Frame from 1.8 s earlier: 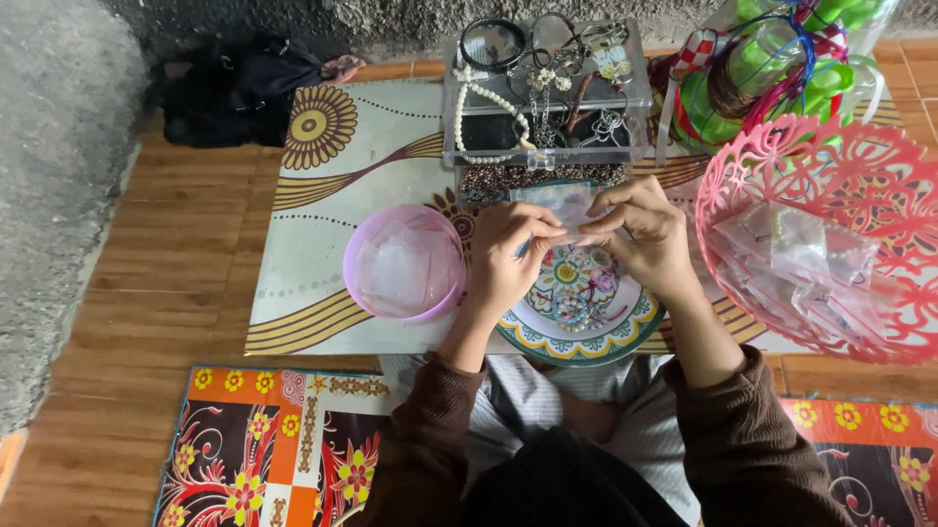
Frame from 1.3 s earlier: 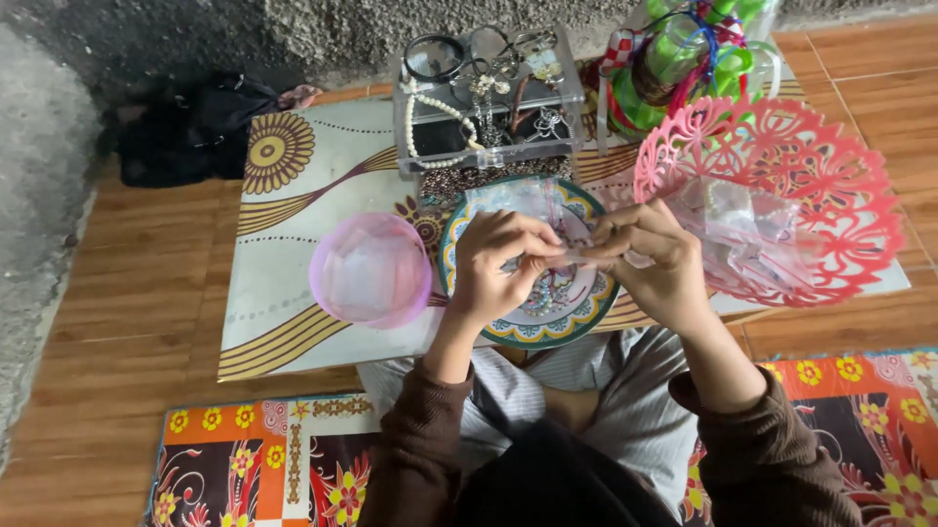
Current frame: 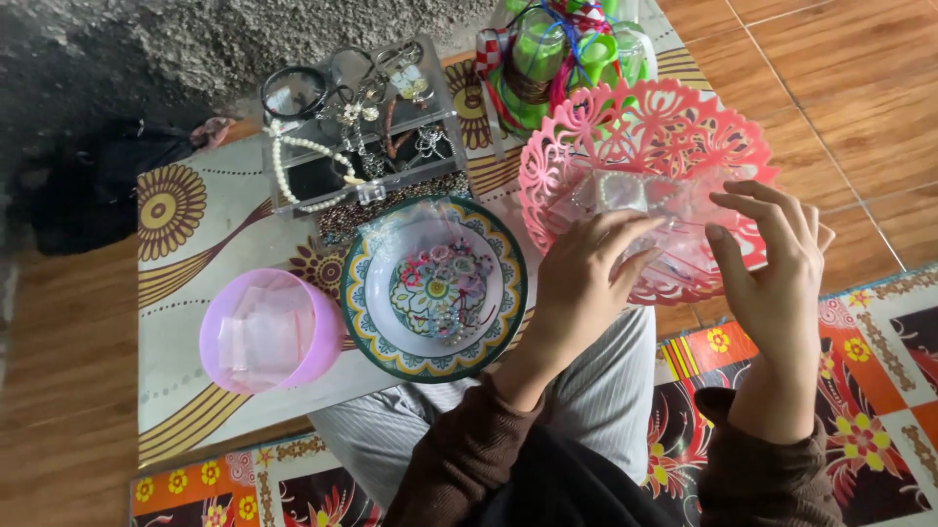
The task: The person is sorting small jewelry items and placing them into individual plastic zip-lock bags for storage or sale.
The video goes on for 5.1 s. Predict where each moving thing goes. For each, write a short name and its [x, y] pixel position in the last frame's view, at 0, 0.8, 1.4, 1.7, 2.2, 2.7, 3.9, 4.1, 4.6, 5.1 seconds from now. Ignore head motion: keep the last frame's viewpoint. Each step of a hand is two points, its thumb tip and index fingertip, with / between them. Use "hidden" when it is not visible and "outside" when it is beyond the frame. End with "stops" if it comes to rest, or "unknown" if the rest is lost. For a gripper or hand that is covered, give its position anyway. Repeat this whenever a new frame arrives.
clear zip bag with red seal: [406, 227] [421, 229] [423, 235] [425, 238] [418, 245] [394, 247] [385, 244] [393, 246] [400, 249] [401, 249]
light blue beaded ring: hidden hidden hidden hidden [439, 330] [439, 330] [427, 263] [422, 224] [417, 231] [416, 234]
left hand: [653, 254]/[658, 217] [422, 259]/[411, 228] [408, 271]/[409, 265] [430, 266]/[403, 224] [441, 273]/[390, 209] [416, 258]/[364, 215] [393, 253]/[356, 219] [408, 261]/[366, 221] [425, 270]/[378, 222] [428, 269]/[378, 217]
right hand: [708, 236]/[717, 200] [459, 225]/[467, 215] [445, 226]/[468, 221] [447, 233]/[459, 223] [428, 248]/[429, 243] [424, 297]/[448, 290] [425, 262]/[423, 246] [432, 223]/[438, 212] [427, 230]/[436, 225] [430, 232]/[433, 225]

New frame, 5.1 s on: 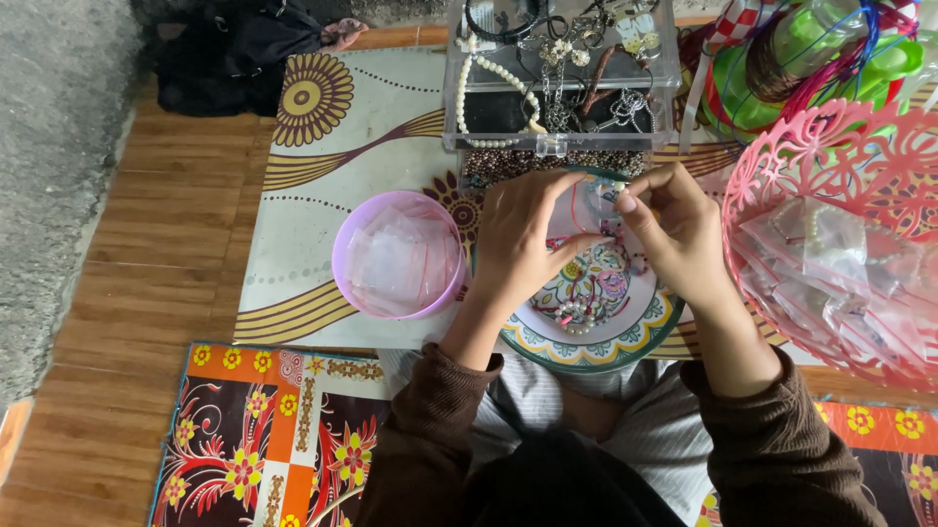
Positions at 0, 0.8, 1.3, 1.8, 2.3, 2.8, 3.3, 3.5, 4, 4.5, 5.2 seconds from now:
clear zip bag with red seal: [573, 209] [571, 211] [570, 209] [566, 208] [567, 209] [569, 211] [569, 209] [557, 204] [542, 199] [524, 203] [524, 214]
light blue beaded ring: [604, 199] [591, 206] [593, 204] [590, 202] [590, 208] hidden hidden hidden hidden hidden [531, 240]
pink, white and grey beaded cord bracelet: [576, 313] [576, 313] [576, 313] [576, 313] [576, 313] [576, 313] [576, 313] [576, 313] [568, 289] [569, 244] [574, 294]
left hand: [612, 243]/[584, 169] [611, 244]/[573, 169] [610, 244]/[573, 166] [603, 241]/[563, 170] [607, 244]/[569, 171] [610, 245]/[574, 172] [608, 237]/[576, 170] [595, 227]/[557, 159] [564, 215]/[550, 156] [518, 204]/[537, 155] [471, 178]/[561, 165]
right hand: [623, 202]/[625, 196] [622, 211]/[593, 178] [633, 206]/[621, 186] [629, 202]/[615, 182] [616, 215]/[591, 200] [609, 220]/[595, 195] [646, 215]/[614, 194] [632, 192]/[625, 186] [571, 286]/[572, 276] [587, 236]/[583, 216] [581, 237]/[580, 227]

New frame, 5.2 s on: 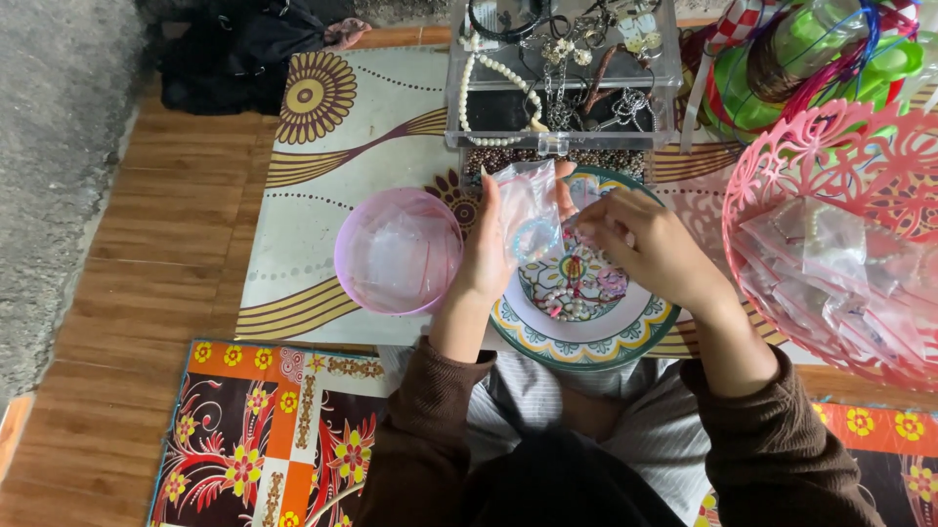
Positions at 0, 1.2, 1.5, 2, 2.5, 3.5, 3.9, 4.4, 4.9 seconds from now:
clear zip bag with red seal: [528, 212] [531, 212] [531, 208] [532, 202] [532, 203] [532, 204] [530, 201] [495, 261] [502, 272]
light blue beaded ring: [535, 239] [536, 239] [538, 237] [538, 226] [536, 229] [535, 229] [529, 225] [497, 272] [497, 275]
pink, white and grey beaded cord bracelet: [577, 293] [548, 297] [545, 293] [545, 293] [545, 293] [570, 267] [538, 182] stops
left hand: [476, 176]/[566, 164] [480, 171]/[571, 171] [480, 167]/[571, 167] [480, 161]/[572, 165] [483, 164]/[570, 165] [490, 171]/[552, 168] [488, 176]/[570, 174] [450, 264]/[538, 242] [485, 312]/[536, 248]
right hand: [585, 236]/[583, 226] [581, 283]/[554, 267] [592, 227]/[591, 216] [576, 248]/[577, 227] [555, 249]/[579, 239] [577, 287]/[590, 285] [599, 258]/[616, 244] [616, 237]/[624, 240] [609, 226]/[579, 208]

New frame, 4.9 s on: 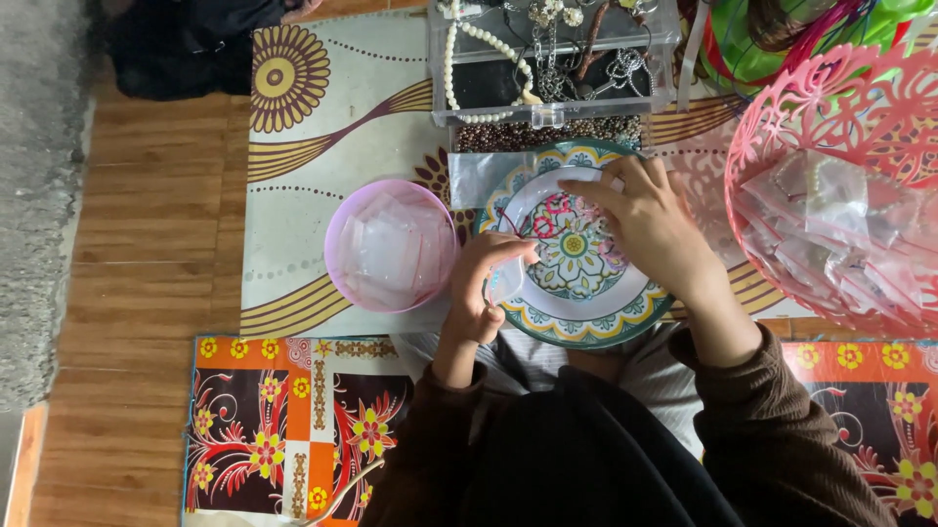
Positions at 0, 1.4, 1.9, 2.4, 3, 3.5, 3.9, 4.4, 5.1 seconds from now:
light blue beaded ring: [500, 281] [505, 263] [507, 269] stops
pale pink beaded ring: hidden [570, 214] [570, 214] [570, 214] [570, 214] [570, 214] [570, 208] [576, 201] [605, 231]
left hand: [492, 324]/[536, 244] [511, 303]/[531, 226] [515, 311]/[533, 231] [520, 298]/[529, 234] [516, 310]/[532, 233] stops
right hand: [607, 205]/[574, 189] [608, 207]/[618, 204] [583, 280]/[592, 271] [649, 266]/[631, 249] [586, 242]/[601, 232] [594, 219]/[606, 213] [569, 210]/[573, 200] [589, 202]/[589, 190] [601, 227]/[605, 223]

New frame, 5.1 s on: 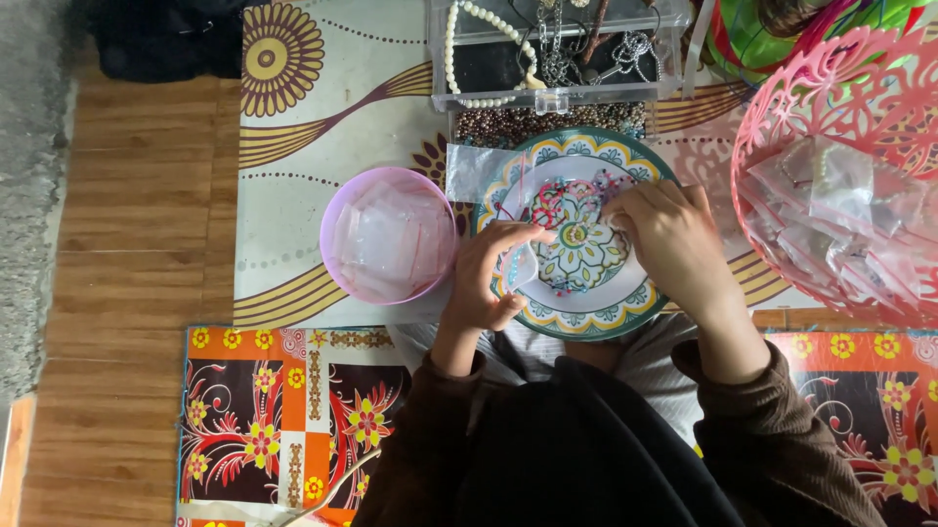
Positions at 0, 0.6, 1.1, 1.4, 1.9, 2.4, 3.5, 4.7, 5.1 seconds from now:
pale pink beaded ring: [616, 224] [621, 247] stops
pink and lilac beaded ring: hidden hidden hidden hidden hidden [588, 208] [588, 208] [583, 214] [576, 248]
right hand: [609, 220]/[613, 215] [626, 240]/[627, 231] [625, 189]/[633, 180] [609, 174]/[610, 173] [598, 175]/[606, 160] [616, 173]/[614, 176] [607, 185]/[609, 187] [582, 199]/[591, 197] [569, 238]/[583, 232]

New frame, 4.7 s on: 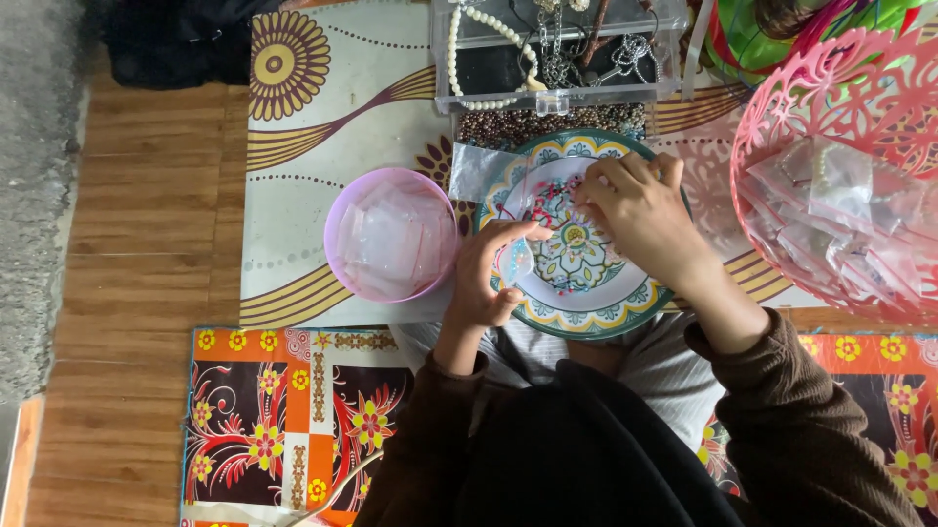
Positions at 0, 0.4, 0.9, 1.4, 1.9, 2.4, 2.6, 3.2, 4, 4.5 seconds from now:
pink and lilac beaded ring: [583, 214] [576, 247] [591, 263] stops
left hand: [519, 301]/[539, 222] [520, 301]/[540, 222] [521, 300]/[541, 223] [518, 305]/[540, 225] [520, 301]/[540, 225] [521, 307]/[543, 227] [521, 307]/[543, 227] [520, 307]/[542, 228] [512, 307]/[535, 226] [510, 310]/[520, 223]
right hand: [583, 199]/[591, 198] [570, 238]/[584, 232] [595, 239]/[601, 233] [624, 230]/[619, 223] [604, 222]/[597, 215] [589, 211]/[601, 207] [595, 213]/[596, 205] [612, 198]/[597, 173] [604, 189]/[607, 176] [581, 204]/[594, 196]

